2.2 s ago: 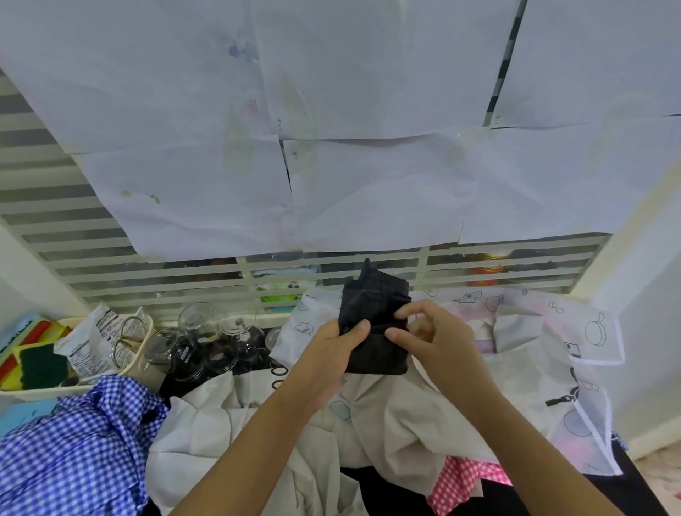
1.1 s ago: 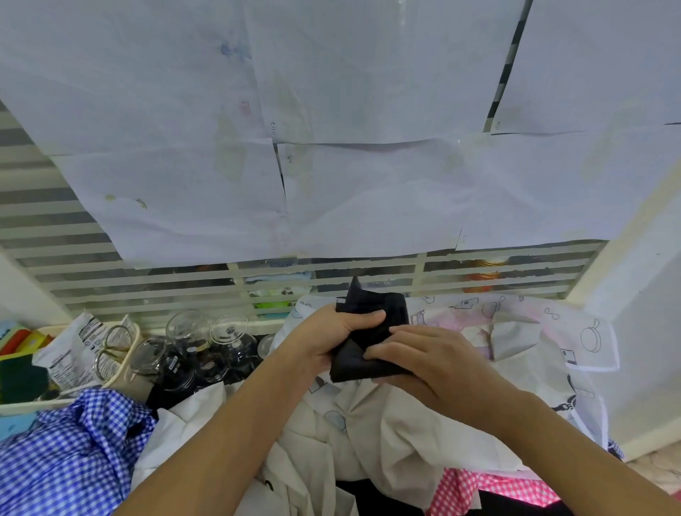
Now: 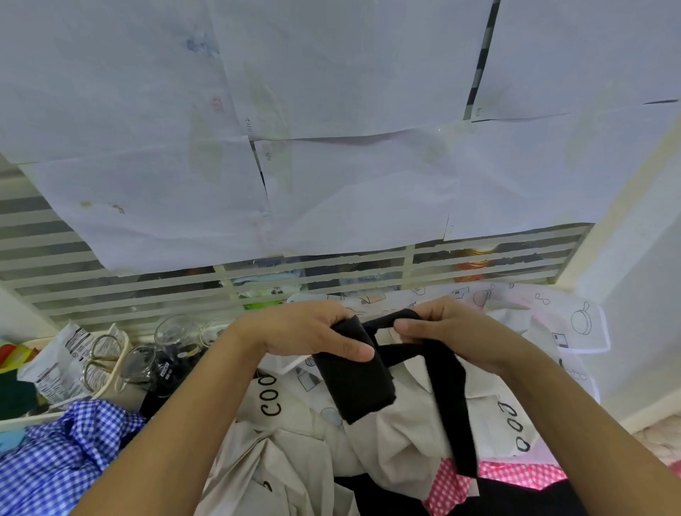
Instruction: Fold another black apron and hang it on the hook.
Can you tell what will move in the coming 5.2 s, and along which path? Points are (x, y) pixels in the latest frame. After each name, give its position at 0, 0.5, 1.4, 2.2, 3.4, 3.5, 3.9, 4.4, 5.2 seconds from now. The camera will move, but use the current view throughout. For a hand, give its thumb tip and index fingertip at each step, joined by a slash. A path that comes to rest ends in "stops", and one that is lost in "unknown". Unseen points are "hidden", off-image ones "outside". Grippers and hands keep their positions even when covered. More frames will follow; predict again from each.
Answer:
black apron: (356, 367) (345, 308) (298, 266) (395, 284) outside outside outside outside outside
left hand: (378, 351)/(368, 348) (346, 294)/(351, 299) (289, 251)/(299, 258) (393, 277)/(396, 277) outside outside unknown
right hand: (388, 326)/(396, 348) (361, 333)/(360, 354) (439, 290)/(410, 268) (417, 196)/(393, 203) unknown

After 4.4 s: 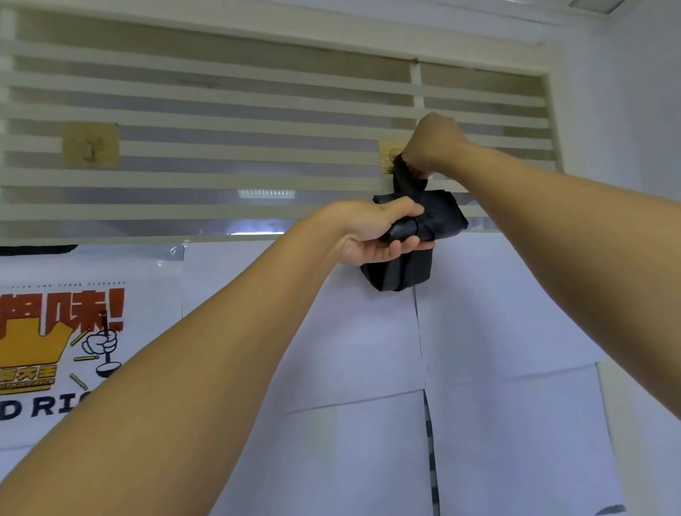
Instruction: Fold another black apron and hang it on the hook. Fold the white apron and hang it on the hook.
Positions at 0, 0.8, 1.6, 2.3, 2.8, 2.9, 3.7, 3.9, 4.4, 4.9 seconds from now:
black apron: (421, 217) (420, 247) (427, 255) hidden hidden hidden hidden hidden hidden hidden
left hand: (422, 212)/(421, 227) (417, 243)/(411, 259) (415, 284)/(393, 305) outside unknown
right hand: (420, 156)/(422, 163) (409, 189)/(412, 206) (456, 232)/(469, 203) outside outside outside unknown

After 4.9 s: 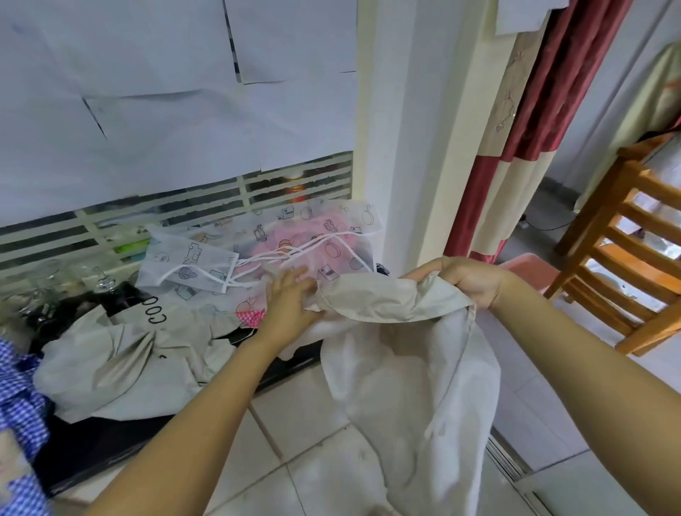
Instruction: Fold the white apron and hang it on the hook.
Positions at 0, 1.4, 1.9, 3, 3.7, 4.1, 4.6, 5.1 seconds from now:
white apron with utensil print: (410, 367) (300, 381) (302, 406) (261, 301) (273, 251) (274, 255) (281, 285) (280, 294)
left hand: (331, 311)/(323, 281) (319, 314)/(324, 307) (273, 328)/(294, 296) (129, 173)/(148, 101) (190, 201)/(190, 184) (211, 226)/(200, 237) (222, 302)/(204, 307) (189, 309)/(189, 314)
right hand: (431, 300)/(396, 292) (360, 361)/(351, 348) (373, 313)/(351, 302) (309, 103)/(302, 37) (278, 155)/(281, 158) (276, 186)/(281, 184) (294, 282)/(286, 265) (287, 298)/(284, 277)

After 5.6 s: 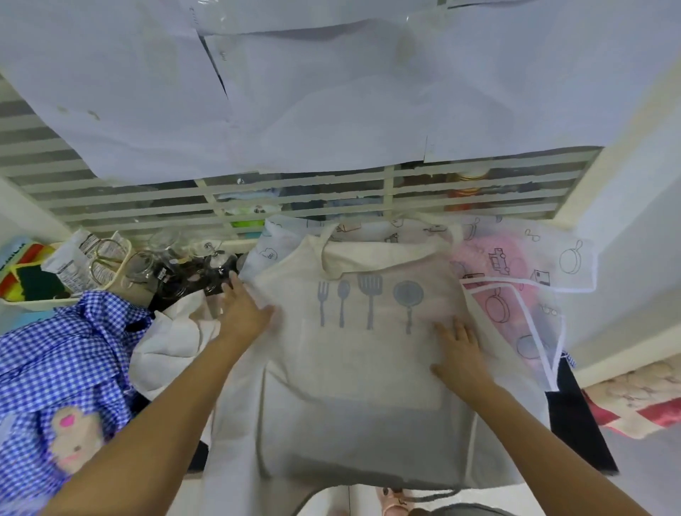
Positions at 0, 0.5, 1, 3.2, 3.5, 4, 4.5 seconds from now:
white apron with utensil print: (367, 383) (394, 381) (387, 385) outside (381, 489) (390, 399) (389, 385)
left hand: (272, 305)/(229, 274) (339, 360)/(308, 325) (292, 398)/(287, 411) (89, 485)/(80, 496) (91, 458)/(109, 400) (232, 314)/(261, 316) (242, 402)/(240, 435)
right hand: (436, 363)/(437, 319) (567, 330)/(567, 319) (505, 481)/(508, 493) outside outside (593, 358)/(551, 324) (430, 451)/(417, 477)

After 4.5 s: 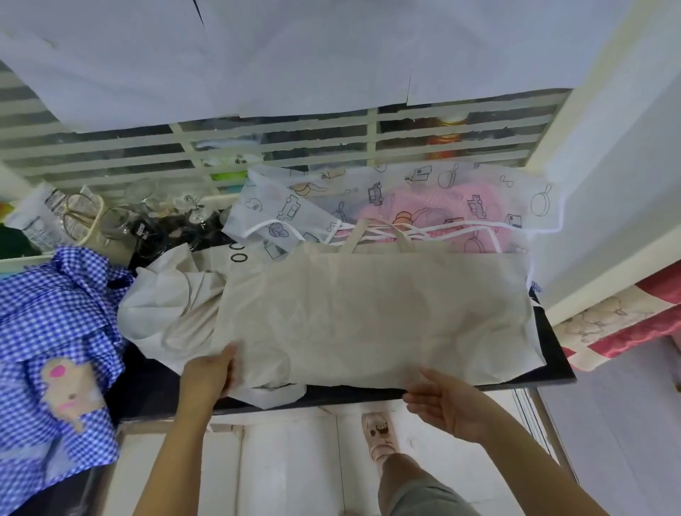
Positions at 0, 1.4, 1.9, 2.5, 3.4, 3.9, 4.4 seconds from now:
white apron with utensil print: (378, 319) (363, 363) (382, 356) (383, 324) (370, 333) (365, 319) (361, 282)
left hand: (237, 343)/(238, 371) (273, 308)/(277, 306) (310, 283)/(290, 304) (305, 247)/(299, 246) (324, 285)/(297, 303) (270, 260)/(251, 263) (273, 216)/(265, 219)
right hand: (417, 371)/(406, 395) (435, 293)/(436, 290) (421, 280)/(444, 288) (423, 222)/(401, 238) (416, 296)/(424, 290) (413, 254)/(397, 251) (417, 193)/(403, 194)

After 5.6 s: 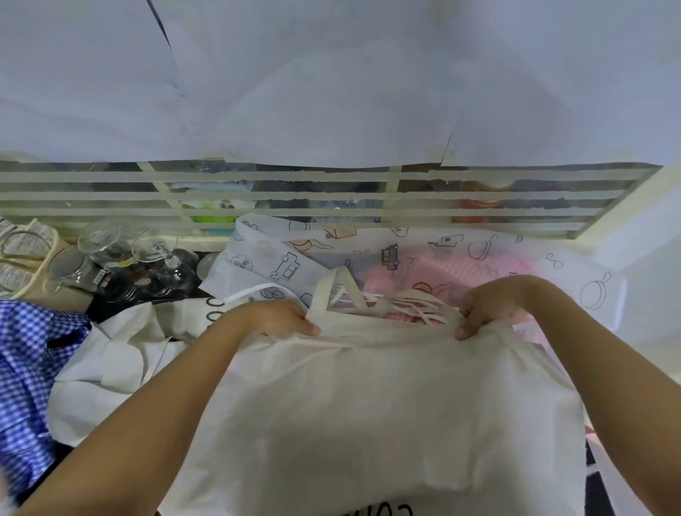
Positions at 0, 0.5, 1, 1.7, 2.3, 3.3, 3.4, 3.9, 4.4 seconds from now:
white apron with utensil print: (383, 415) (380, 430) (375, 431) (373, 423) (370, 406) (376, 387) (376, 391) (367, 389) (370, 388)
left hand: (320, 325)/(314, 334) (304, 337)/(296, 331) (314, 320)/(319, 321) (316, 306)/(319, 307) (326, 291)/(321, 297) (330, 295)/(328, 288) (383, 356)/(372, 338) (402, 406)/(374, 346) (394, 397)/(378, 347)
right hand: (453, 340)/(461, 337) (458, 364)/(477, 359) (455, 404)/(465, 390) (442, 370)/(449, 349) (453, 328)/(455, 334) (442, 287)/(441, 272) (443, 286)/(442, 284) (508, 428)/(510, 444) (513, 512)/outside

